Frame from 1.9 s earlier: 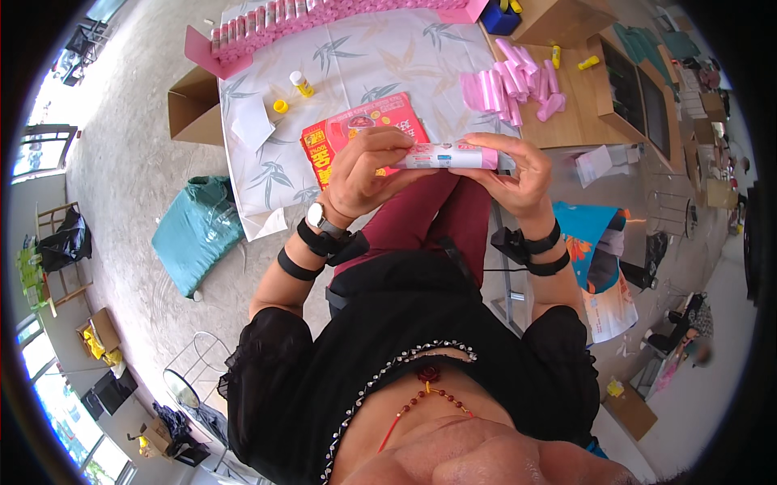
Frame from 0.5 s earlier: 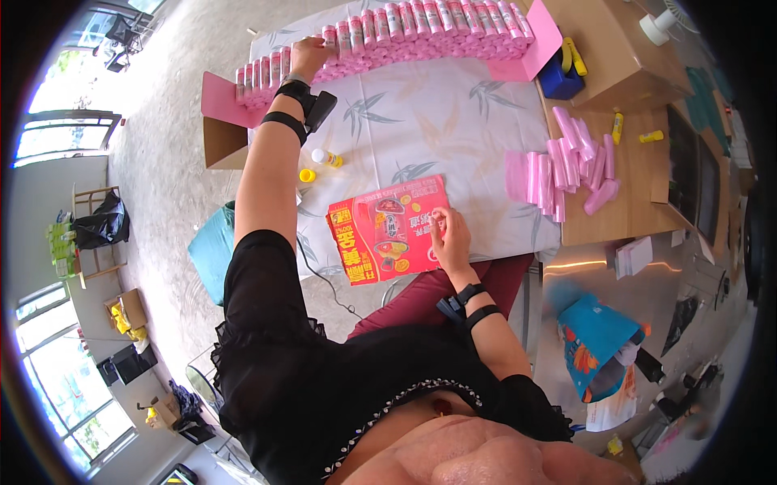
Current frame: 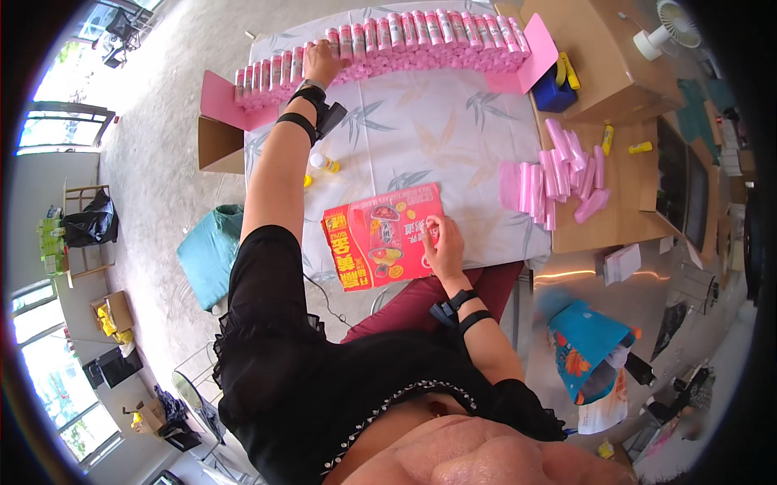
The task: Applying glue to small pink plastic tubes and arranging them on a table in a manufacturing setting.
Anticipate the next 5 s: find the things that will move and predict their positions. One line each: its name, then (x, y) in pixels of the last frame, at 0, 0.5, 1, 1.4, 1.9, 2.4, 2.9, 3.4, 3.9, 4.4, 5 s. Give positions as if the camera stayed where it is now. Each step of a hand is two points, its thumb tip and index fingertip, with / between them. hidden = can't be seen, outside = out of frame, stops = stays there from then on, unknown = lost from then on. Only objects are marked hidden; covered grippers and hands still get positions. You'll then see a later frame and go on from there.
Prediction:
bunch of white-backed paper labels: (274, 189) (274, 189) (274, 189) (274, 189) (276, 183) (276, 185) (275, 185) (238, 190) (428, 315) (401, 343) (365, 317)
left hand: (353, 64)/(328, 47) (276, 100)/(268, 91) (292, 218)/(279, 199) (285, 212)/(283, 201) (284, 206)/(279, 198) (289, 211)/(281, 200) (283, 205)/(282, 201) (241, 217)/(238, 211) (372, 364)/(367, 353) (361, 336)/(375, 331) (321, 300)/(339, 292)
right hand: (426, 228)/(431, 220) (428, 226)/(433, 217) (431, 222)/(436, 209) (432, 219)/(438, 204) (433, 216)/(438, 205) (432, 220)/(435, 207) (420, 247)/(423, 233) (379, 276)/(380, 256) (430, 325)/(422, 301) (409, 349)/(404, 321) (379, 315)/(374, 295)

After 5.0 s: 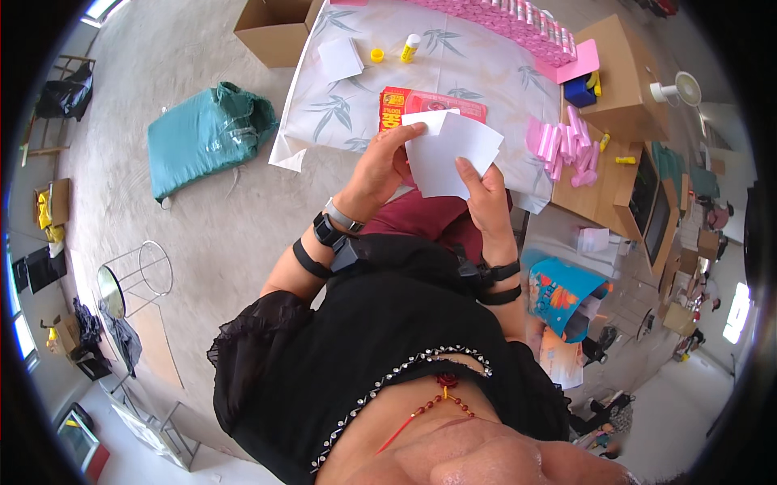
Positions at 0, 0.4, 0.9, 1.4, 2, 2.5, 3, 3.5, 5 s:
bunch of white-backed paper labels: (453, 154) (456, 149) (462, 133) (479, 131) (474, 141) (473, 140) (452, 133) (441, 129) (441, 131)
white paper label: (421, 125) (428, 122) (398, 92) (366, 65) stops
left hand: (414, 125)/(429, 128) (421, 122)/(432, 132) (374, 73)/(365, 85) (418, 99)/(428, 106) (445, 114)/(455, 118) (443, 116)/(456, 118) (419, 109)/(434, 108) (412, 111)/(422, 108) (410, 111)/(427, 113)
right hand: (464, 158)/(453, 147) (463, 155)/(454, 142) (464, 138)/(457, 128) (483, 135)/(472, 126) (487, 154)/(477, 145) (480, 157)/(478, 141) (460, 147)/(466, 125) (449, 146)/(469, 104) (441, 143)/(465, 109)

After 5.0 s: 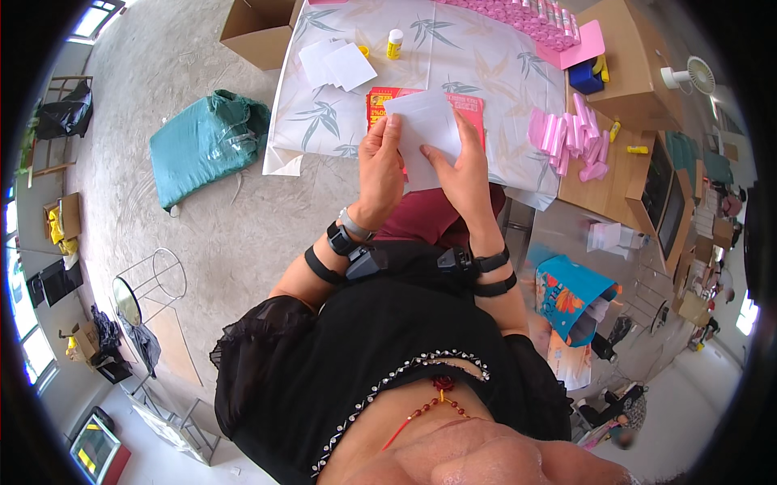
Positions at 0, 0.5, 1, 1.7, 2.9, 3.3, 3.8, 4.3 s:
bunch of white-backed paper labels: (425, 137) (423, 132) (442, 141) (443, 152) (354, 175) (332, 172) (322, 178) (359, 204)
left hand: (390, 118)/(410, 118) (386, 119)/(406, 114) (404, 127)/(427, 126) (422, 152)/(436, 145) (334, 180)/(353, 171) (314, 178)/(332, 167) (275, 166)/(297, 149) (324, 174)/(347, 174)
right hand: (427, 149)/(453, 110) (436, 141)/(448, 124) (456, 151)/(467, 140) (452, 163)/(451, 157) (355, 166)/(368, 139) (331, 167)/(342, 141) (334, 164)/(338, 158) (373, 187)/(372, 182)

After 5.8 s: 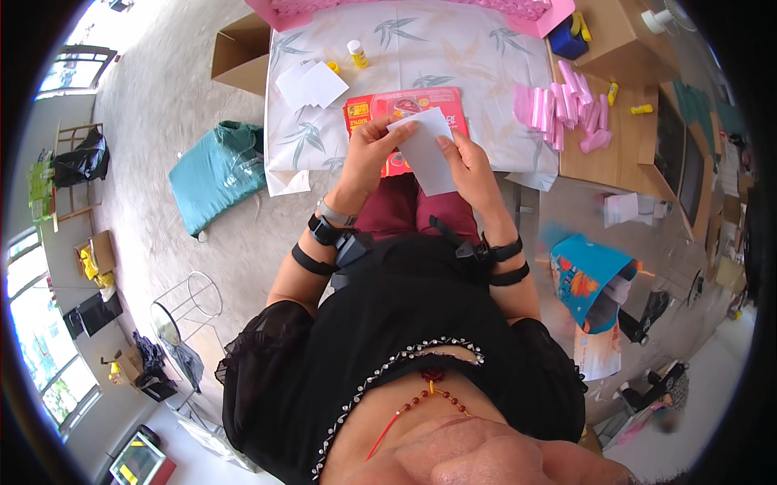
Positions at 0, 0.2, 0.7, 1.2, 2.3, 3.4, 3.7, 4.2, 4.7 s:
bunch of white-backed paper labels: (426, 148) (421, 156) (417, 156) (417, 152) (416, 150) (414, 146) stops
left hand: (407, 124)/(415, 125) (398, 130)/(404, 132) (396, 135)/(402, 133) (395, 128)/(401, 126) (403, 131)/(406, 129) (395, 136)/(404, 138) (395, 137)/(403, 138) (398, 136)/(411, 136) (399, 139)/(411, 138)
right hand: (439, 139)/(437, 144) (432, 147)/(425, 145) (427, 148)/(419, 146) (428, 141)/(425, 148) (429, 146)/(421, 143) (428, 136)/(428, 148) (427, 136)/(428, 147) (426, 130)/(429, 141) (422, 141)/(427, 133)

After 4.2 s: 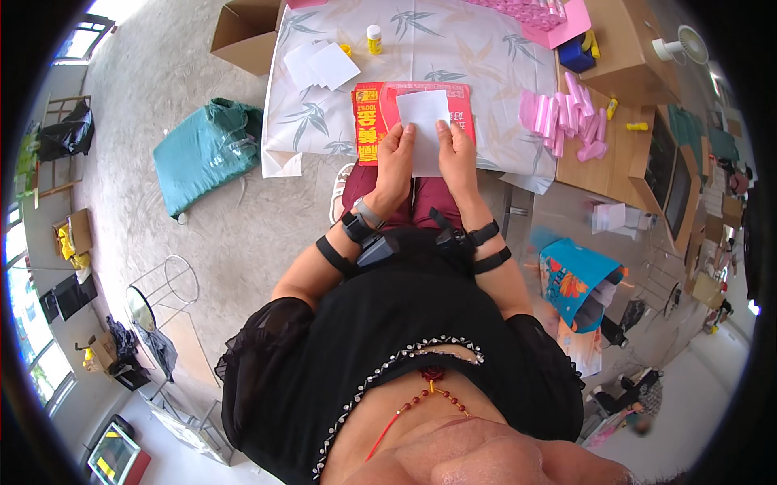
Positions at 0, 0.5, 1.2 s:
bunch of white-backed paper labels: (425, 130) (423, 132) (440, 109)
left hand: (410, 125)/(423, 126) (408, 129)/(419, 130) (402, 133)/(404, 132)
right hand: (439, 123)/(439, 134) (432, 134)/(436, 126) (450, 125)/(453, 121)

